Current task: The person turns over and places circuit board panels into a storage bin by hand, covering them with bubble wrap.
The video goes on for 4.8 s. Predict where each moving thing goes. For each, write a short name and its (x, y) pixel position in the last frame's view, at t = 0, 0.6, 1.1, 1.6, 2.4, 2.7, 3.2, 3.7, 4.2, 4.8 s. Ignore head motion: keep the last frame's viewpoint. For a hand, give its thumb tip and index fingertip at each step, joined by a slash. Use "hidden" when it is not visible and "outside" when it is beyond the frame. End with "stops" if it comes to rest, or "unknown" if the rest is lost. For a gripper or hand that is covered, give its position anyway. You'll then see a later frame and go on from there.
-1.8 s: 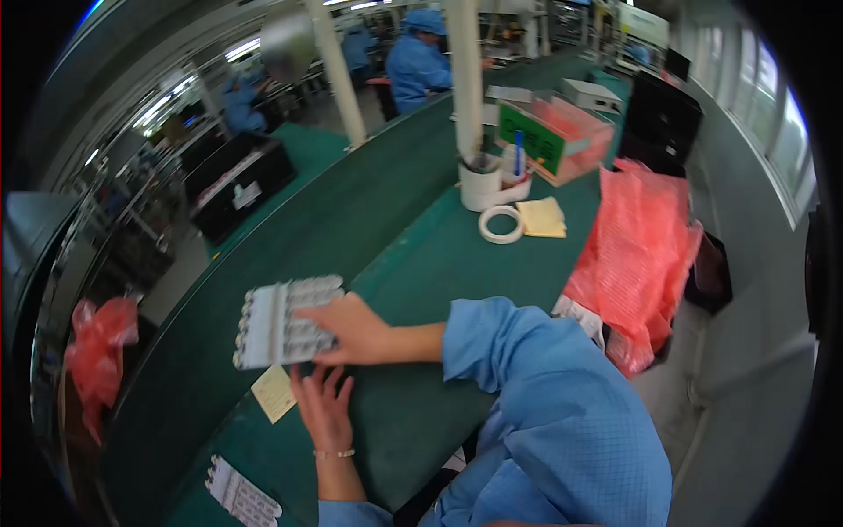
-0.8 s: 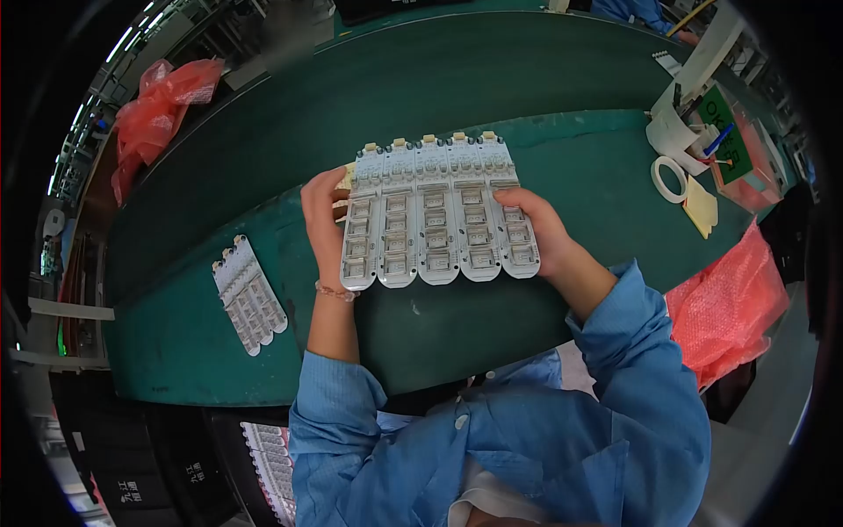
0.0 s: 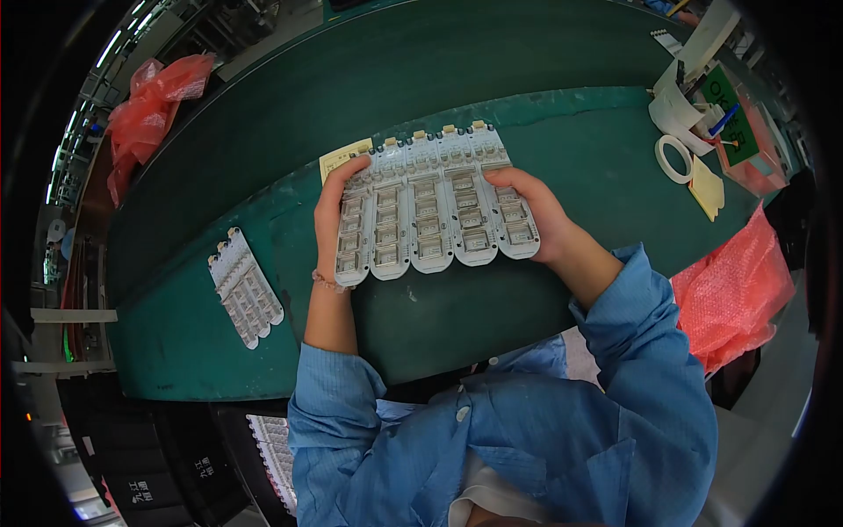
white circuit board panel: (432, 204) (384, 125) (406, 147) (408, 202) (401, 222) (395, 227) (391, 213) (389, 200) (410, 164) (405, 162)
left hand: (376, 192)/(367, 160) (372, 189)/(387, 160) (321, 195)/(392, 168) (298, 178)/(325, 172) (312, 182)/(327, 183) (312, 182)/(326, 186) (296, 188)/(308, 196) (288, 196)/(298, 199) (334, 179)/(342, 159) (382, 226)/(373, 179)
right hand: (492, 171)/(453, 175) (467, 228)/(468, 153) (532, 125)/(473, 126) (499, 152)/(448, 165) (500, 164)/(447, 177) (501, 172)/(446, 187) (499, 164)/(452, 176) (498, 160)/(458, 171) (492, 166)/(466, 160) (493, 177)/(480, 149)

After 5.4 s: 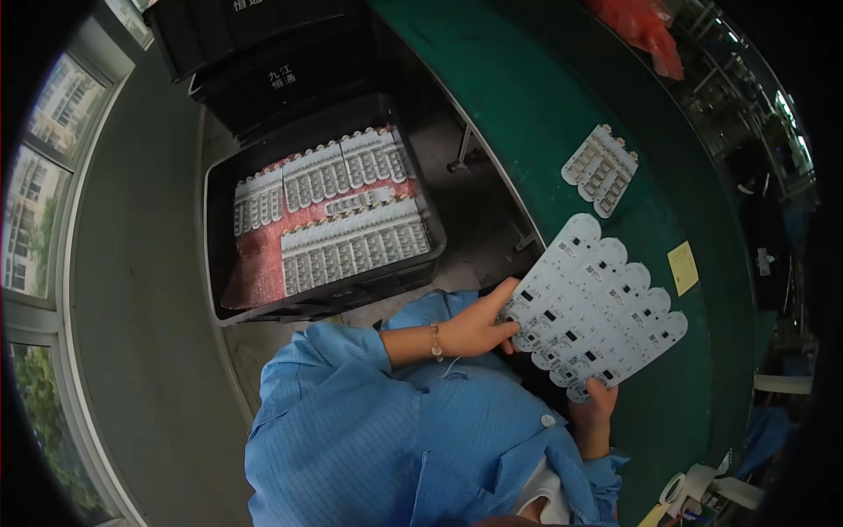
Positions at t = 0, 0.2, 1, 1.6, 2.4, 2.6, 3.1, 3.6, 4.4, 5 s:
white circuit board panel: (593, 308) (529, 311) (421, 291) (345, 260) (281, 242) (269, 243) stops
single white circuit board strip: (551, 270) (478, 277) (298, 217) (265, 222) hidden hidden hidden hidden hidden hidden
small pink bubble wrap sheet: outside outside outside outside outside outside outside outside (592, 449) (377, 226)
left hand: (517, 329)/(530, 296) (472, 332)/(480, 300) (275, 228)/(275, 214) (337, 267)/(366, 262) (321, 270)/(325, 257) (424, 312)/(439, 304) (494, 374)/(509, 381) (489, 374)/(498, 377) (589, 417)/(615, 386) (328, 177)/(334, 177)
right hand: (590, 384)/(597, 342) (539, 386)/(556, 350) (465, 352)/(475, 329) (400, 297)/(406, 276) (544, 416)/(546, 409) (570, 474)/(577, 471) outside outside (542, 430)/(569, 417) (398, 315)/(389, 289)

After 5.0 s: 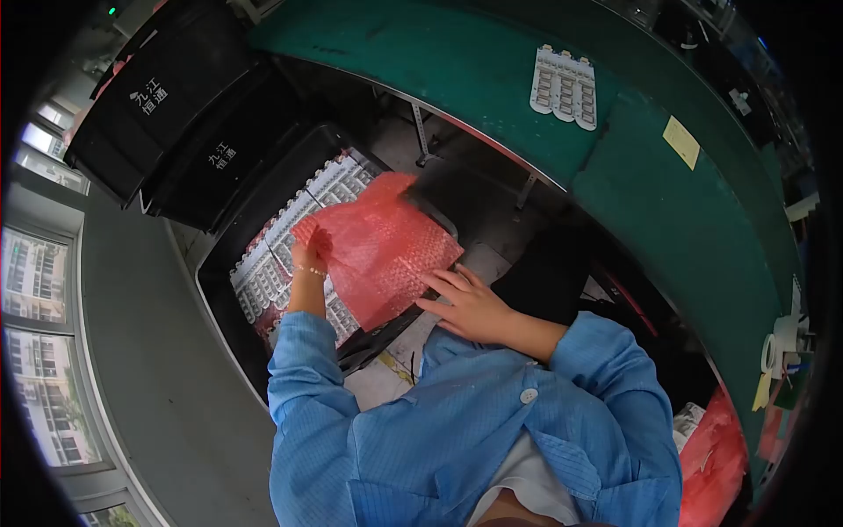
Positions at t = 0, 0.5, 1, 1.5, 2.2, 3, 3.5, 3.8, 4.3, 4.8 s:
small pink bubble wrap sheet: (379, 248) (358, 225) (355, 227) (361, 232) (368, 219) (358, 224) stops
left hand: (309, 225)/(315, 223) (323, 232)/(312, 236) (318, 235)/(313, 224) (335, 206)/(328, 194) (354, 199)/(340, 182) (466, 235)/(466, 215) (551, 306)/(567, 287) (552, 319)/(568, 303) (575, 328)/(590, 319) (598, 346)/(610, 347)
right hand: (443, 325)/(422, 304) (401, 285)/(404, 267) (403, 286)/(402, 265) (399, 285)/(417, 278) (401, 285)/(421, 279) (673, 376)/(677, 369) (679, 474)/(680, 480) (694, 502)/(687, 519) (707, 485)/(701, 488) unknown

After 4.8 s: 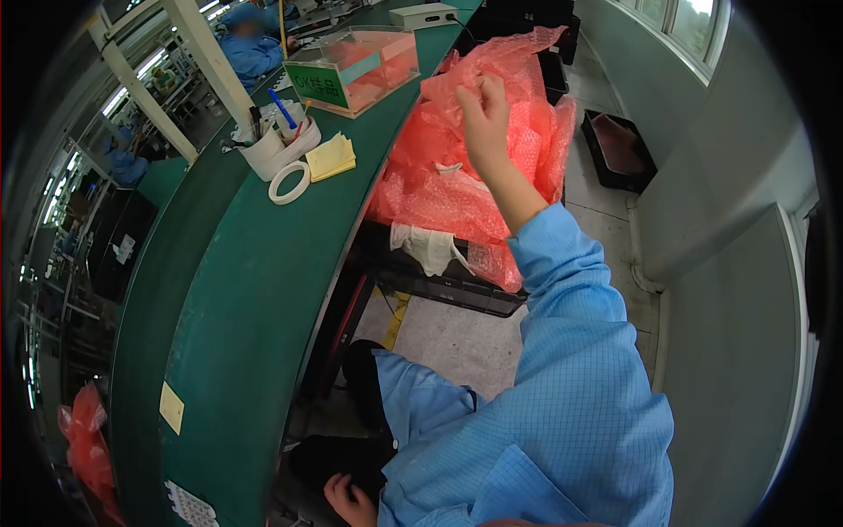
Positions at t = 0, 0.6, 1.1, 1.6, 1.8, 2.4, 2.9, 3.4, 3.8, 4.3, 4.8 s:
large pink bubble wrap sheet: (490, 82) (203, 467) outside outside outside outside outside outside outside stops
left hand: (355, 476)/(350, 463) (206, 520)/(202, 512) outside outside outside outside outside outside outside outside outside
right hand: (456, 93)/(466, 95) (311, 525)/(304, 516) outside outside outside outside outside outside unknown

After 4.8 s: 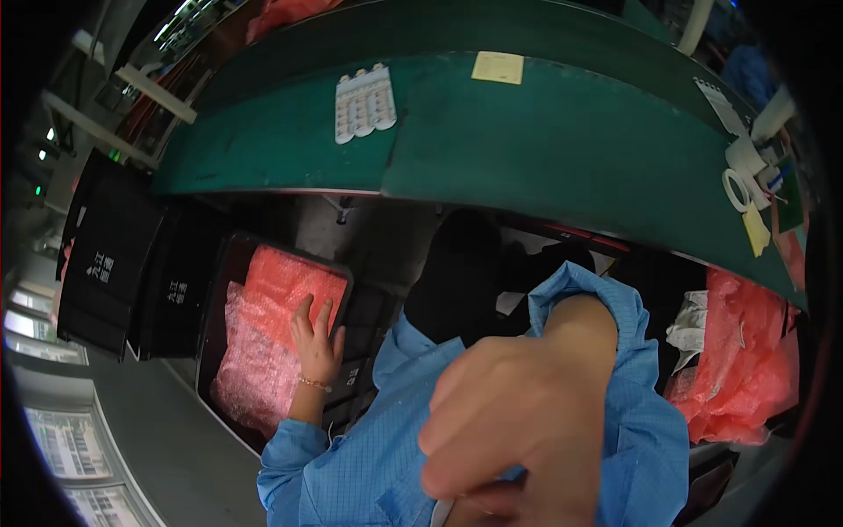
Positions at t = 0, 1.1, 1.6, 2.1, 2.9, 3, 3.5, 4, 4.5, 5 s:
white circuit board panel: (719, 105) (719, 97) (717, 98) (716, 99) (613, 34) (601, 40) (539, 55) (550, 57) (548, 67) (588, 53)
left hand: (340, 329)/(327, 300) (614, 188)/(630, 177) (604, 178)/(617, 166) (607, 185)/(620, 177) (576, 82)/(574, 72) (563, 63)/(559, 53) (475, 40)/(492, 41) (484, 52)/(482, 34) (501, 70)/(515, 52) (477, 63)/(480, 38)
right hand: (481, 501)/(421, 512) (702, 102)/(712, 97) (704, 101)/(718, 98) (702, 98)/(718, 98) (585, 62)/(616, 33) (568, 76)/(598, 40) (602, 64)/(599, 62) (592, 73)/(566, 67) (590, 81)/(565, 77) (596, 74)/(581, 63)

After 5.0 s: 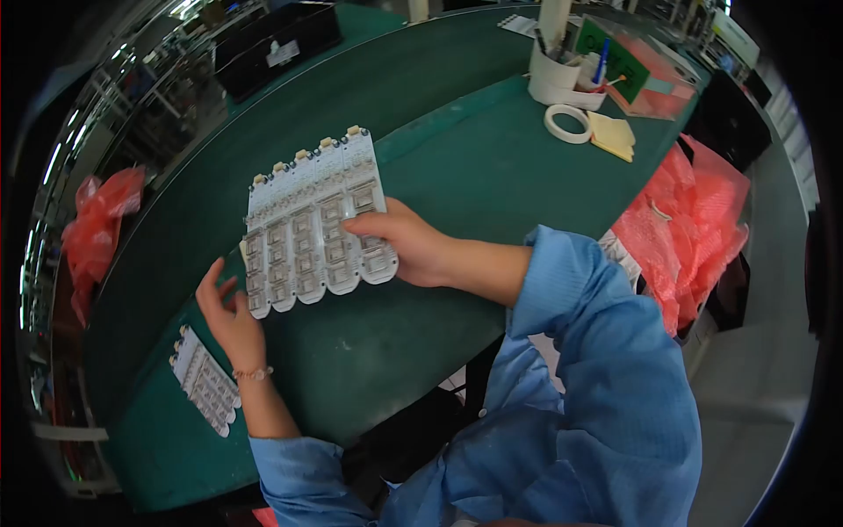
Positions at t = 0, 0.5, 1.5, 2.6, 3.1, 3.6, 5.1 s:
white circuit board panel: (316, 224) (266, 214) (301, 284) (307, 286) (308, 288) (302, 287) (285, 280)
left hand: (243, 289)/(222, 262) (244, 280)/(273, 253) (207, 281)/(225, 274) (219, 281)/(231, 283) (216, 283)/(227, 287) (212, 285)/(225, 292) (195, 303)/(209, 305)
right hand: (346, 224)/(323, 210) (341, 275)/(308, 223) (351, 210)/(318, 240) (354, 208)/(314, 240) (356, 205)/(313, 238) (355, 207)/(317, 238) (351, 214)/(316, 237)

